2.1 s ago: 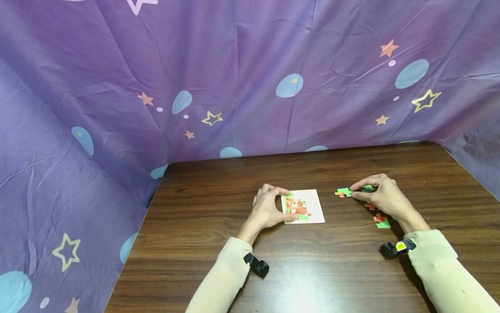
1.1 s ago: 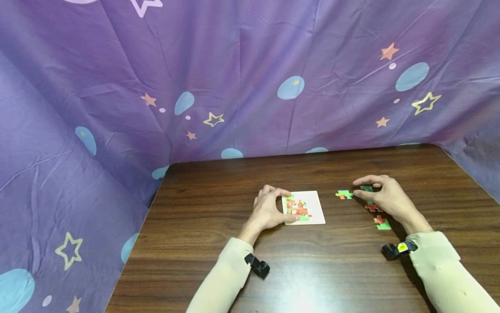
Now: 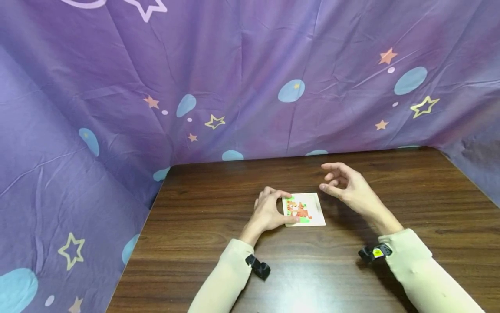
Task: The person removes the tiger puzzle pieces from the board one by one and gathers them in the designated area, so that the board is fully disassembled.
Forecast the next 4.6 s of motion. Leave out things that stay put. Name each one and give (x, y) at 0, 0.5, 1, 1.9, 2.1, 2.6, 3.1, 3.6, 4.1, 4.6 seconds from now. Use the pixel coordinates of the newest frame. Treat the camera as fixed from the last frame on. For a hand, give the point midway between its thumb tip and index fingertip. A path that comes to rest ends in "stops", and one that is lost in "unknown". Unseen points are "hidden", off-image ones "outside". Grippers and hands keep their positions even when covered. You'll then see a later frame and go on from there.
right hand: (325, 176) (312, 195) (309, 207) (307, 208) (308, 208) (307, 206) (310, 207) (310, 207) (311, 207) (312, 203)

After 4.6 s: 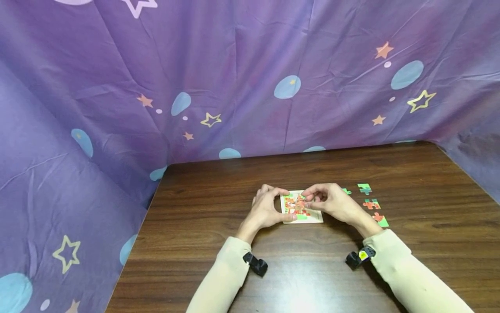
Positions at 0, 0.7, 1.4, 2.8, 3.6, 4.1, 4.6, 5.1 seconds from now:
orange puzzle piece with tabs: (301, 201) (336, 176) (354, 188) (349, 206) stops
right hand: (310, 200) (343, 176) (361, 187) (357, 203) (357, 201) (361, 190) (346, 179) (313, 194)

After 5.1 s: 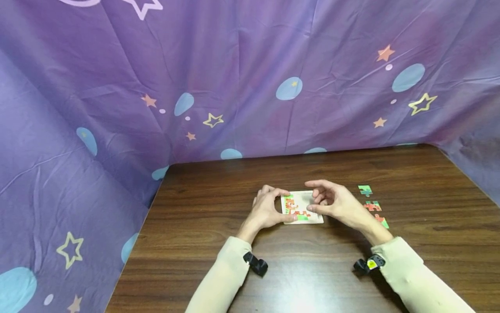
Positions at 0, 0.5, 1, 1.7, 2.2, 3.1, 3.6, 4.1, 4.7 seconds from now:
orange and green puzzle edge piece: (302, 217) (302, 217) (303, 216) (302, 216) (302, 215) (301, 216) (301, 215) (303, 212) (341, 184)
right hand: (313, 195) (310, 207) (311, 215) (311, 215) (311, 215) (311, 216) (311, 215) (313, 211) (348, 184)

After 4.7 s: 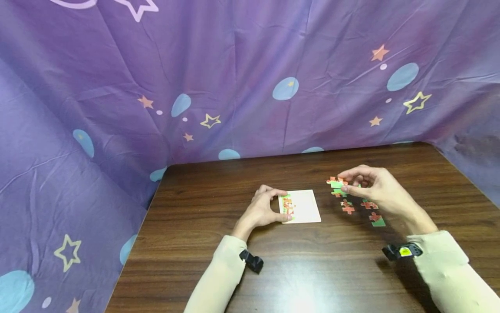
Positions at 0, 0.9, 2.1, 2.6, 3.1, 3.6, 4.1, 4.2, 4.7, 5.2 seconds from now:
orange and green puzzle edge piece: (337, 183) (354, 206) (354, 221) stops
right hand: (345, 183) (362, 203) (362, 219) (362, 219) (361, 217) (356, 200) (321, 186) (315, 186) (302, 189) (299, 198)

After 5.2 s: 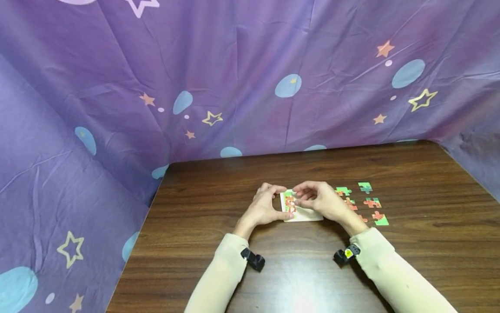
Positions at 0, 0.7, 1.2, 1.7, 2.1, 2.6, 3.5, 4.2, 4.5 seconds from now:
green and orange puzzle corner piece: (289, 196) (289, 196) (289, 196) (288, 195) (289, 194) (290, 194) (290, 192) (291, 190) (297, 183)
right hand: (301, 196) (300, 200) (299, 201) (300, 201) (299, 201) (300, 197) (300, 195) (301, 193) (308, 185)

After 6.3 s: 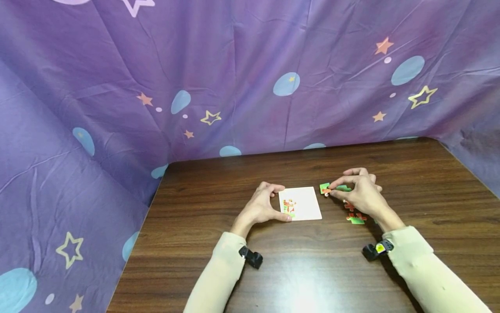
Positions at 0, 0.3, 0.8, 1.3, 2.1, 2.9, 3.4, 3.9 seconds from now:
right hand: (334, 190) (334, 192) (334, 193) (334, 191) (334, 191) (328, 177) (304, 186) (299, 201)

